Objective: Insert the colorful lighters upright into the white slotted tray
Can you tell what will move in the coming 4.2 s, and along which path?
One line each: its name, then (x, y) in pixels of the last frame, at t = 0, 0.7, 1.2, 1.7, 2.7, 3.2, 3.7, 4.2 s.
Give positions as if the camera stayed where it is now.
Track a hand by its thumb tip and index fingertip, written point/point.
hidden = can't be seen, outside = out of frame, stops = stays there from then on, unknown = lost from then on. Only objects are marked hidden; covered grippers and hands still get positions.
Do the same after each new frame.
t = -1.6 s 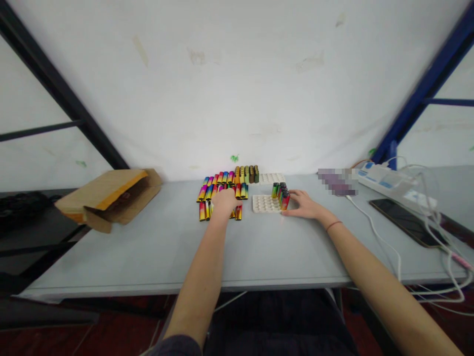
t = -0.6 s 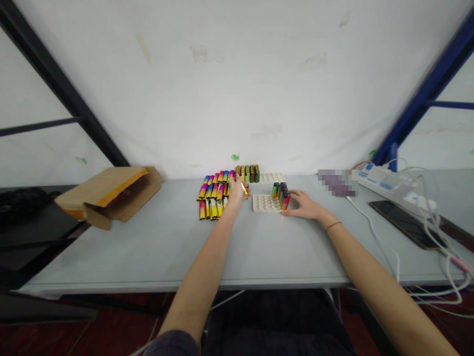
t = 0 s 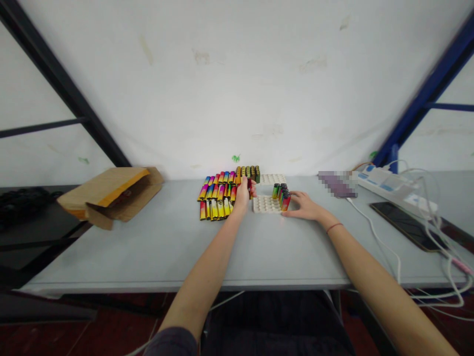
red and yellow lighter: (250, 187) (252, 190) (251, 189) (250, 189) (269, 190) (274, 194) stops
left hand: (246, 170)/(252, 184) (248, 174)/(255, 189) (246, 173)/(253, 191) (245, 175)/(250, 190) (272, 188)/(271, 186) (273, 195)/(275, 187) (260, 190)/(261, 181) (246, 189)/(245, 192)

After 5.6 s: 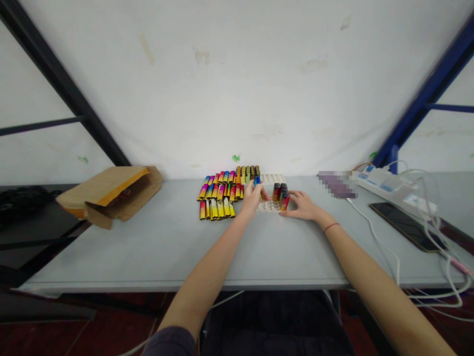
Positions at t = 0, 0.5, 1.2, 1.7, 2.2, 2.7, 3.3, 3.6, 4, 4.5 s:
blue and yellow lighter: (258, 185) (256, 189) (249, 187) (259, 187) (274, 195) stops
blue and yellow lighter: hidden hidden hidden (248, 191) (248, 191) (248, 191) (248, 191) (250, 191) (246, 177) (249, 185)
left hand: (264, 185)/(261, 184) (253, 175)/(257, 190) (244, 177)/(250, 191) (265, 180)/(264, 182) (276, 194)/(277, 191) (275, 196)/(279, 191) (252, 191)/(252, 192) (250, 192)/(251, 193) (243, 176)/(248, 177) (243, 171)/(251, 182)

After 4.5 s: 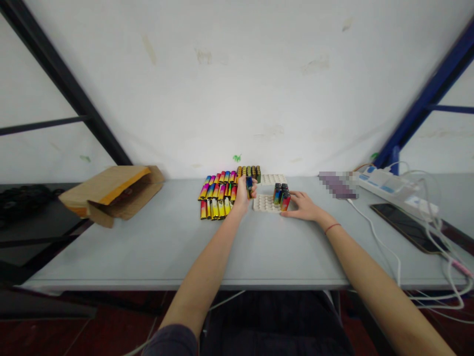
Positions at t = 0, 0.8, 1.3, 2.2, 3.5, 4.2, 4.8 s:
blue and yellow lighter: (250, 185) (249, 187) (246, 187) (275, 199) stops
magenta and yellow lighter: hidden hidden hidden hidden hidden (240, 181) (249, 185)
left hand: (244, 171)/(252, 182) (245, 177)/(250, 189) (242, 180)/(247, 189) (278, 197)/(279, 195) (226, 188)/(224, 189) (237, 174)/(245, 180) (244, 170)/(253, 185)

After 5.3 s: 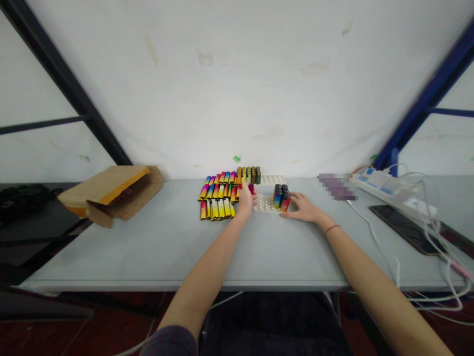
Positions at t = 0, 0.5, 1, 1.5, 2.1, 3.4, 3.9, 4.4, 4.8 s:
magenta and yellow lighter: (251, 190) (251, 190) (250, 190) (254, 188) (276, 200) (278, 203) stops
red and yellow lighter: hidden hidden hidden hidden (239, 193) hidden (241, 189) (242, 181) (249, 181)
left hand: (248, 177)/(253, 190) (247, 178)/(252, 187) (246, 175)/(251, 191) (254, 177)/(256, 189) (277, 198)/(277, 195) (259, 189)/(262, 187) (243, 190)/(238, 189) (239, 184)/(241, 187) (250, 176)/(251, 180)

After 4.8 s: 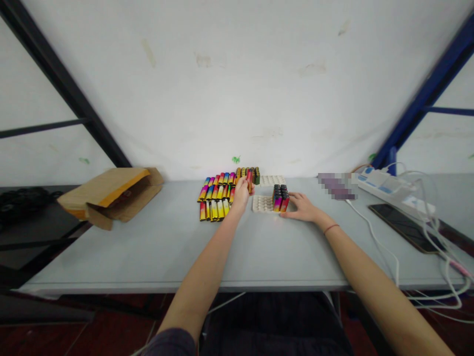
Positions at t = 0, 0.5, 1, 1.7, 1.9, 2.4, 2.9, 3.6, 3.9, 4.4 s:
red and yellow lighter: (248, 182) (250, 184) (252, 188) (249, 188) (248, 188) (247, 189) (255, 191) (266, 193) (267, 193) (271, 192)
left hand: (249, 177)/(250, 181) (247, 175)/(252, 182) (247, 171)/(254, 186) (246, 179)/(249, 188) (245, 180)/(248, 189) (243, 181)/(248, 190) (254, 179)/(256, 187) (265, 191)/(267, 187) (266, 192)/(268, 184) (265, 192)/(272, 184)

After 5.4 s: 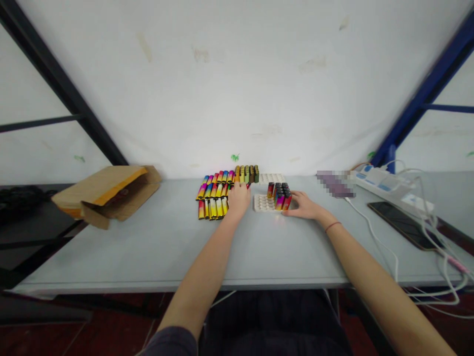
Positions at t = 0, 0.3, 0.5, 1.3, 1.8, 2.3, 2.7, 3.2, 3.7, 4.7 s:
red and yellow lighter: (247, 186) (248, 183) (247, 184) (244, 186) (244, 187) (252, 186) (261, 188) (269, 192) stops
red and yellow lighter: hidden hidden hidden hidden hidden hidden hidden (233, 193) (233, 193) (238, 180)

